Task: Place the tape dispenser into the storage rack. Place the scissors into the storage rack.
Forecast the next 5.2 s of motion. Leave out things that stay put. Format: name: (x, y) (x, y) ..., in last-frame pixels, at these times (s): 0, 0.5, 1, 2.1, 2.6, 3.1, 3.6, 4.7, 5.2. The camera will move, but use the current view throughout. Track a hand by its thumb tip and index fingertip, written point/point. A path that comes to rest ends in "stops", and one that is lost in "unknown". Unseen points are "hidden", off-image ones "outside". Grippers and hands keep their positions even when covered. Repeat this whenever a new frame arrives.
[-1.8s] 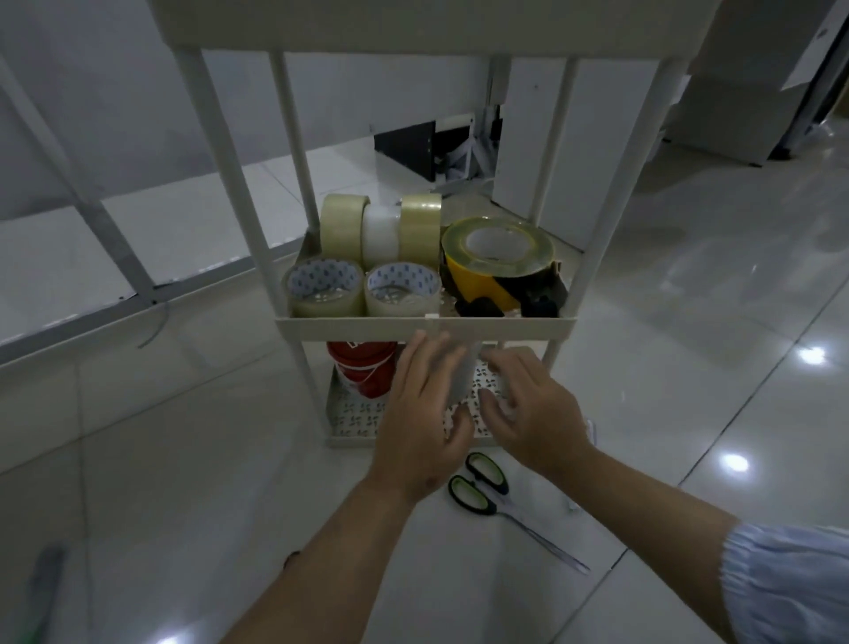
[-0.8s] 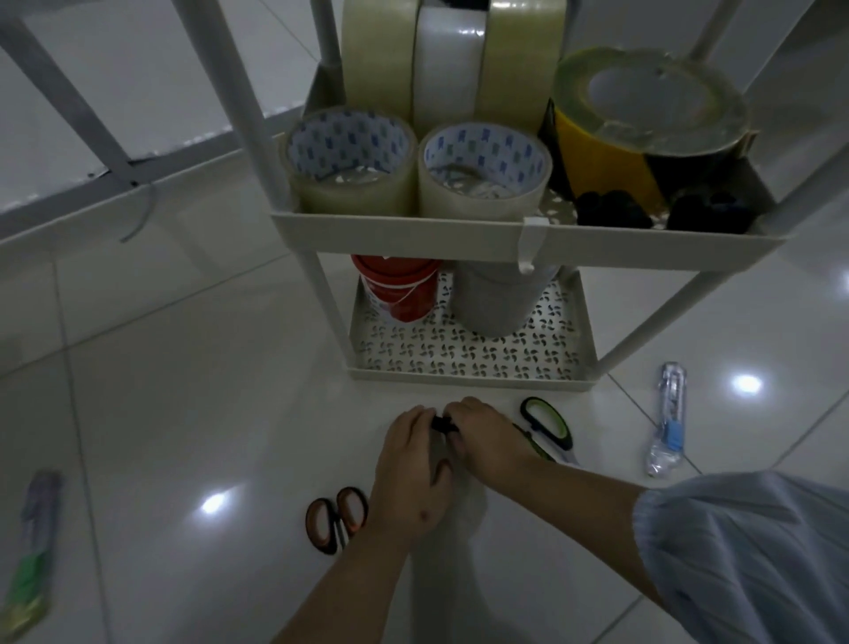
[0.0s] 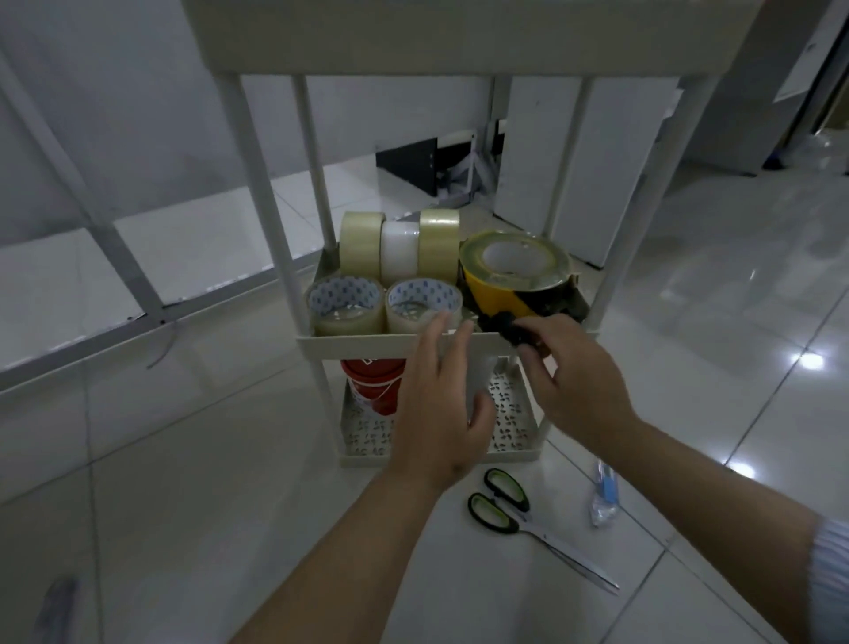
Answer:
small black tape dispenser: (519, 333) (494, 323) (474, 314) (474, 314) (474, 314) hidden hidden hidden hidden
green and black scissors: (524, 523) (524, 523) (524, 523) (518, 535) (502, 522) (451, 379) outside (326, 38) hidden
left hand: (486, 382)/(468, 319) (477, 382)/(461, 321) (468, 412)/(453, 356) (506, 529)/(512, 479) (487, 519)/(484, 463) (417, 387)/(398, 297) outside (251, 10)/outside (160, 373)/(106, 301)
right hand: (517, 342)/(508, 324) (484, 315)/(486, 310) (520, 345)/(508, 326) (545, 540)/(530, 520) (529, 531)/(511, 510) (485, 387)/(455, 363) outside outside (188, 276)/(189, 262)

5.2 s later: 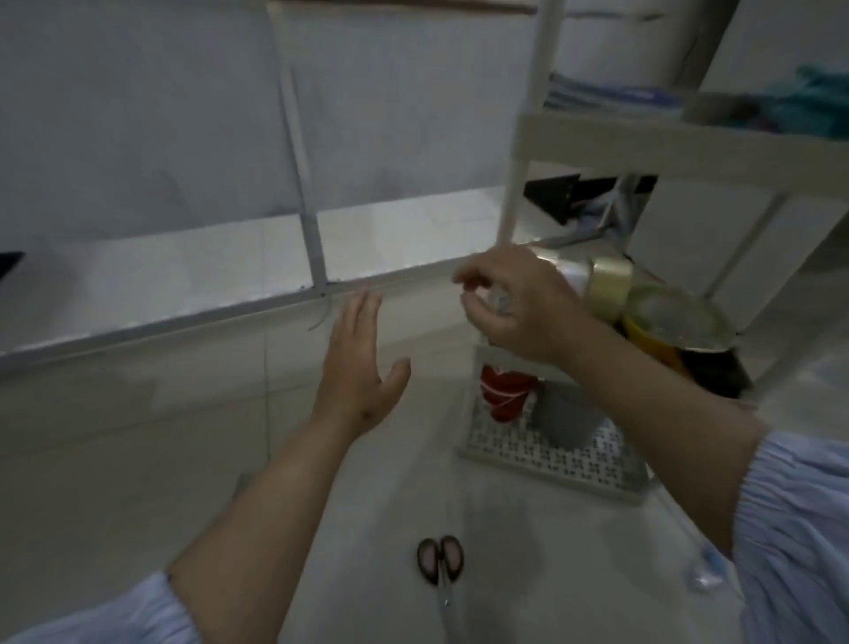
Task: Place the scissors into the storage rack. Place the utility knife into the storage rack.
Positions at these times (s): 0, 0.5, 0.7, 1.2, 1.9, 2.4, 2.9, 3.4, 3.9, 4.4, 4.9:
orange and black scissors: (443, 582) (443, 582) (443, 582) (438, 574) (492, 410) (682, 166) (683, 63) (634, 91) (590, 115) stops
blue utility knife: (710, 568) (710, 568) (710, 568) (710, 568) (710, 568) (710, 568) (710, 568) (710, 568) (710, 568) (710, 568) (716, 543)
left hand: (410, 352)/(375, 290) (395, 545)/(374, 485) (410, 606)/(395, 533) (413, 619)/(398, 546) (464, 469)/(442, 405) (592, 307)/(566, 232) (676, 141)/(659, 15) (693, 157)/(652, 65) (801, 410)/(776, 325) (743, 577)/(727, 511) (725, 571)/(710, 554)
right hand: (464, 293)/(457, 281) (436, 527)/(432, 490) (438, 587)/(466, 543) (447, 594)/(452, 595) (506, 429)/(502, 422) (699, 206)/(689, 192) (728, 71)/(709, 74) (699, 46)/(690, 32) outside/(846, 358) (755, 570)/(762, 529) (705, 559)/(712, 551)

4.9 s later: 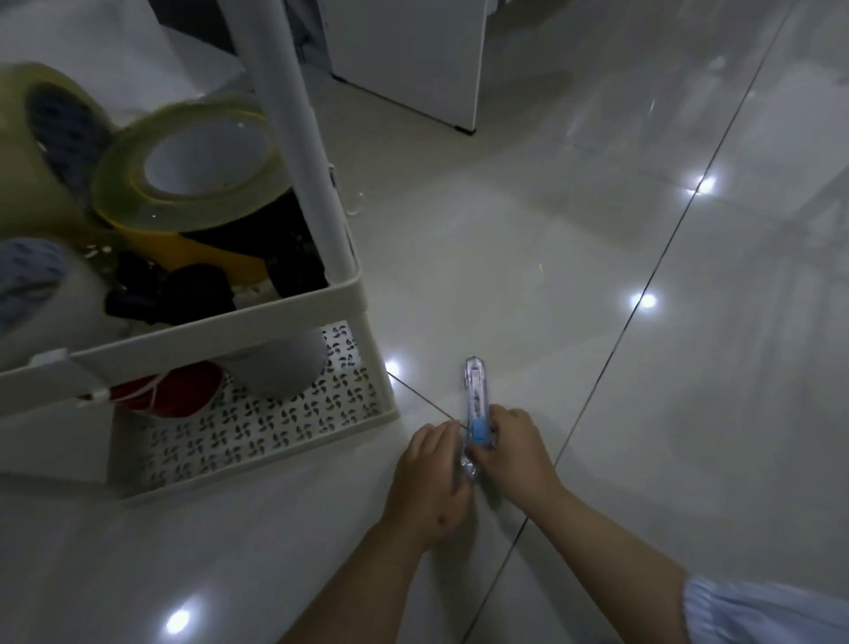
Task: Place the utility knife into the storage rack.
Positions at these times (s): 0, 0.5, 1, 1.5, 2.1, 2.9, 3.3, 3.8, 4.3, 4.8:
blue utility knife: (476, 416) (476, 445) (472, 491) hidden hidden hidden hidden hidden hidden hidden
left hand: (476, 462)/(468, 438) (452, 482)/(442, 420) (365, 565)/(346, 436) unknown
right hand: (468, 443)/(477, 424) (474, 466)/(484, 451) (475, 555)/(475, 478) unknown

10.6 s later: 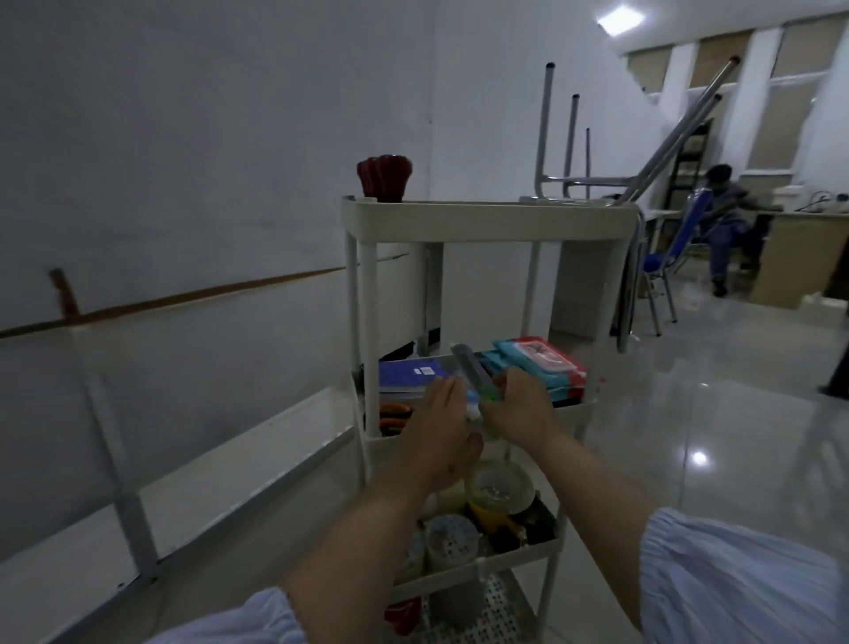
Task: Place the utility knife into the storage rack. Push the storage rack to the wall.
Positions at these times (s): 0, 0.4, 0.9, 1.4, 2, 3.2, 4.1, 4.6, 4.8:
green utility knife: (479, 378) (466, 392) (456, 401) stops
white tiered storage rack: (478, 425) (478, 425) (478, 425) (478, 425) (478, 425) (511, 221) (468, 204) (476, 214) (479, 212)
left hand: (476, 427)/(462, 375) (462, 410)/(444, 369) (460, 400)/(441, 355) (474, 298)/(447, 256) (440, 99)/(416, 104) (476, 176)/(385, 181) (466, 156)/(337, 176) (475, 177)/(363, 187) (477, 170)/(370, 188)
right hand: (478, 394)/(488, 391) (473, 372)/(484, 375) (474, 355)/(484, 345) (485, 281)/(486, 258) (553, 119)/(542, 118) (572, 199)/(563, 200) (490, 185)/(474, 192) (485, 196)/(467, 200) (493, 198)/(474, 197)

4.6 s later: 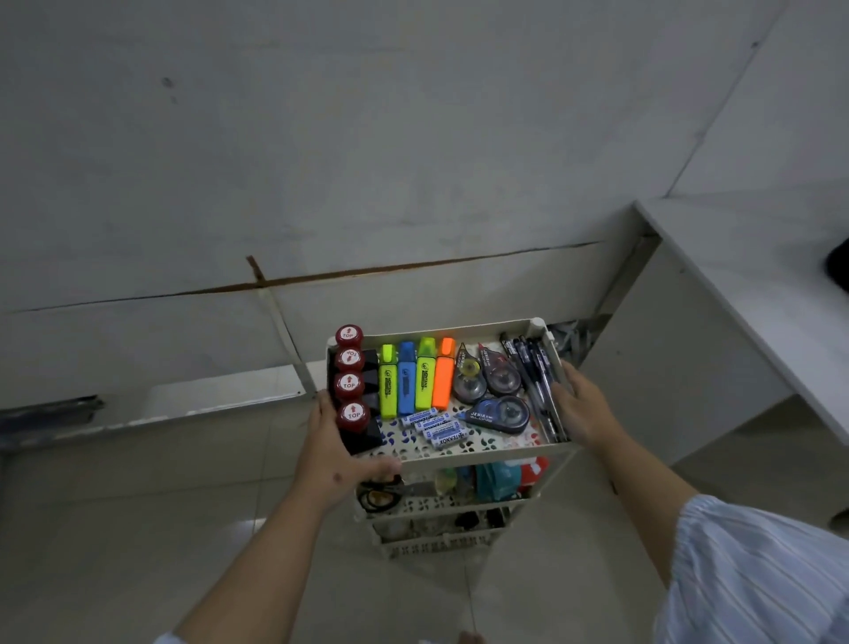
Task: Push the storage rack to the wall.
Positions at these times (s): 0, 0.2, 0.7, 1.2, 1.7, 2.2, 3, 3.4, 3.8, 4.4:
white tiered storage rack: (448, 454) (451, 449) (443, 444) (441, 420) (441, 404) (467, 398) (450, 383) (454, 367) (453, 349) (451, 349)
left hand: (412, 466)/(346, 383) (428, 453)/(362, 376) (409, 429)/(385, 352) (386, 366)/(380, 299) (391, 357)/(351, 305) (437, 350)/(374, 295) (373, 249)/(374, 263) (388, 245)/(373, 244) (439, 270)/(390, 245) (442, 300)/(399, 241)
right hand: (550, 383)/(538, 365) (570, 383)/(551, 365) (571, 399)/(554, 372) (544, 375)/(546, 350) (532, 311)/(521, 297) (557, 299)/(552, 286) (548, 305)/(547, 288) (544, 276)/(538, 264) (538, 245)/(531, 237) (549, 253)/(543, 239)

